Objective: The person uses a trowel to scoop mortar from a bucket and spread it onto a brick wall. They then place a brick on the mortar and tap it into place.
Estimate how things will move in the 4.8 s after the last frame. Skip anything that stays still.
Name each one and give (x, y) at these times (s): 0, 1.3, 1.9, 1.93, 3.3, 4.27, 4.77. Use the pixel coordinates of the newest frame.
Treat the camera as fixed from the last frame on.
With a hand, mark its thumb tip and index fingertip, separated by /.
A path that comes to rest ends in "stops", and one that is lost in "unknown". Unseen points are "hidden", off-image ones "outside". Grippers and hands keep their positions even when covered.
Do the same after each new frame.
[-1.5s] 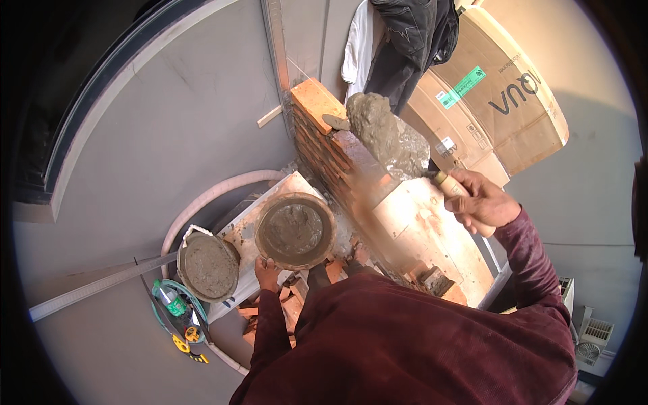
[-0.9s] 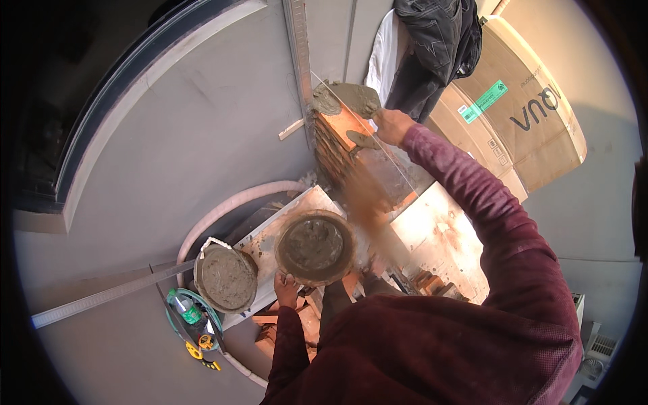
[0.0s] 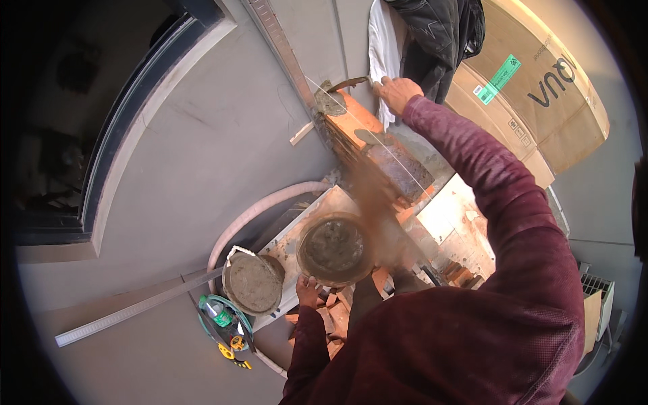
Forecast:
steel trowel with wooden handle: (354, 82) (397, 130) (344, 238) (346, 239) (363, 245) (354, 108) (366, 117)
left hand: (313, 279)/(312, 276) (304, 263)/(302, 261) (308, 237)/(305, 233) (308, 239)/(306, 236) (301, 258)/(299, 253) (305, 299)/(305, 294) (302, 293)/(303, 289)
right hand: (387, 95)/(384, 88) (470, 188)/(461, 155) (368, 263)/(365, 247) (370, 264)/(368, 248) (418, 292)/(407, 282) (371, 147)/(375, 134) (388, 155)/(389, 140)

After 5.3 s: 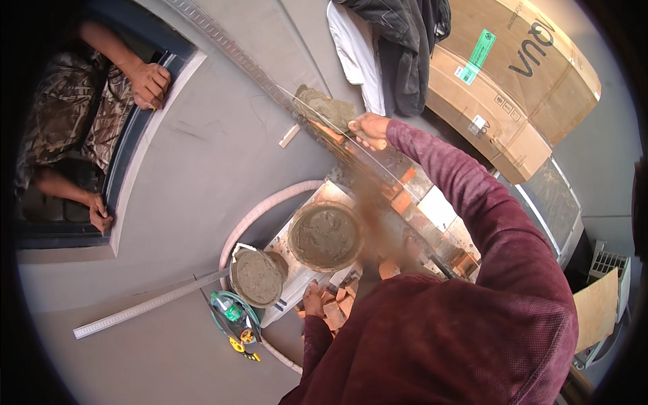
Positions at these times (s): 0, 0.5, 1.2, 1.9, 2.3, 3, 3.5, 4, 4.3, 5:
steel trowel with wooden handle: (335, 112) (376, 144) (400, 147) (344, 214) (349, 233) (341, 245) (339, 234) (379, 178) (386, 131) (377, 138)
left hand: (312, 284)/(314, 281) (311, 281)/(315, 279) (301, 251)/(304, 250) (310, 231)/(307, 221) (308, 232)/(304, 223) (309, 239)/(311, 236) (305, 251)/(305, 246) (300, 254)/(298, 250) stops
right hand: (350, 126)/(351, 132) (389, 155)/(393, 164) (439, 152)/(447, 160) (366, 227)/(369, 219) (361, 244)/(363, 239) (360, 269)/(354, 262) (373, 262)/(364, 254) (439, 238)/(420, 215) (426, 167)/(416, 159) (404, 169)/(405, 160)

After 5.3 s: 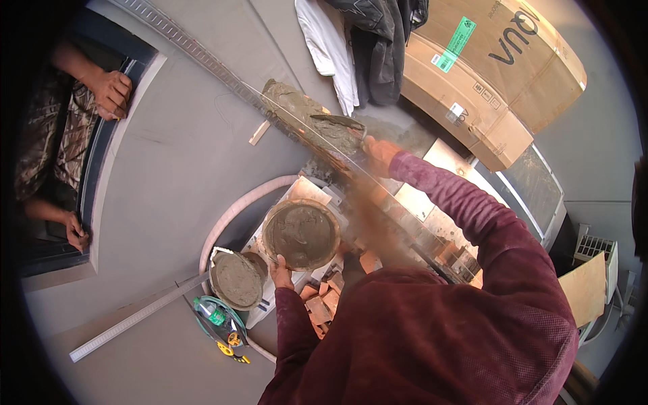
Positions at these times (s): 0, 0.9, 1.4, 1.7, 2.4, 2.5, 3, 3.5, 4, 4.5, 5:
steel trowel with wooden handle: (344, 123) (357, 135) (369, 131) (375, 179) (323, 208) (320, 212) (320, 182) (304, 202) (304, 221) (304, 236) (310, 234)
round tan mortar bucket: (302, 235) (298, 238) (306, 234) (304, 231) (288, 249) (291, 247) (289, 257) (289, 257) (289, 257) (302, 227) (306, 219)
left hand: (279, 255)/(275, 250) (271, 260)/(271, 258) (277, 250)/(278, 251) (281, 235)/(280, 231) (280, 233)/(275, 229) (282, 232)/(276, 231) (334, 336)/(323, 331) outside unknown
right hand: (374, 154)/(376, 147) (374, 173)/(371, 162) (389, 161)/(392, 153) (422, 240)/(420, 215) (339, 218)/(342, 209) (337, 219)/(345, 211) (353, 180)/(350, 173) (316, 194)/(314, 188) (314, 208)/(311, 204) (327, 244)/(325, 236) (330, 241)/(327, 232)

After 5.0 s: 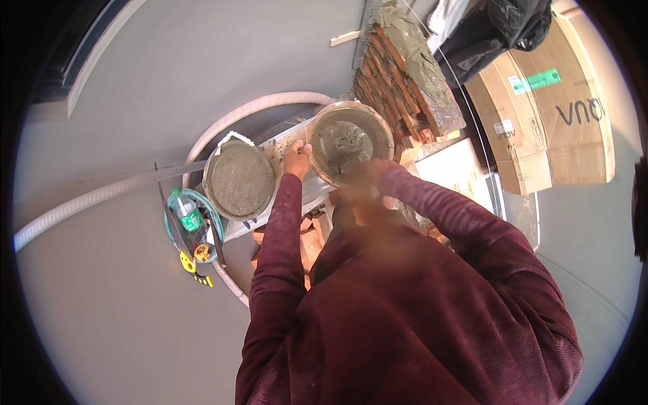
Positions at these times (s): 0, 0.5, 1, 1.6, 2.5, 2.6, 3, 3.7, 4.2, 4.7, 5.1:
steel trowel with wooden handle: (353, 160) (378, 157) (365, 160) (357, 163) (458, 128) (469, 127) (453, 147) (369, 146) (361, 159) (352, 161) (393, 133)
round tan mortar bucket: (349, 144) (363, 154) (363, 155) (357, 149) (328, 149) (329, 149) (336, 146) (354, 146) (362, 150) (356, 147) (318, 144)
left hand: (310, 145)/(307, 147) (332, 148)/(327, 143) (332, 150)/(329, 146) (323, 151)/(319, 148) (287, 155)/(289, 150) (286, 156)/(288, 150) (292, 147)/(295, 146) (321, 131)/(320, 129) (331, 141)/(325, 131) (319, 143)/(317, 142) (282, 149)/(279, 143)
right hand: (373, 175)/(371, 165) (393, 187)/(393, 181) (380, 197)/(379, 189) (374, 208)/(370, 199) (442, 167)/(450, 160) (444, 166)/(449, 163) (440, 170)/(436, 175) (371, 184)/(380, 172) (372, 200)/(371, 195) (370, 200)/(369, 195) (410, 189)/(407, 175)

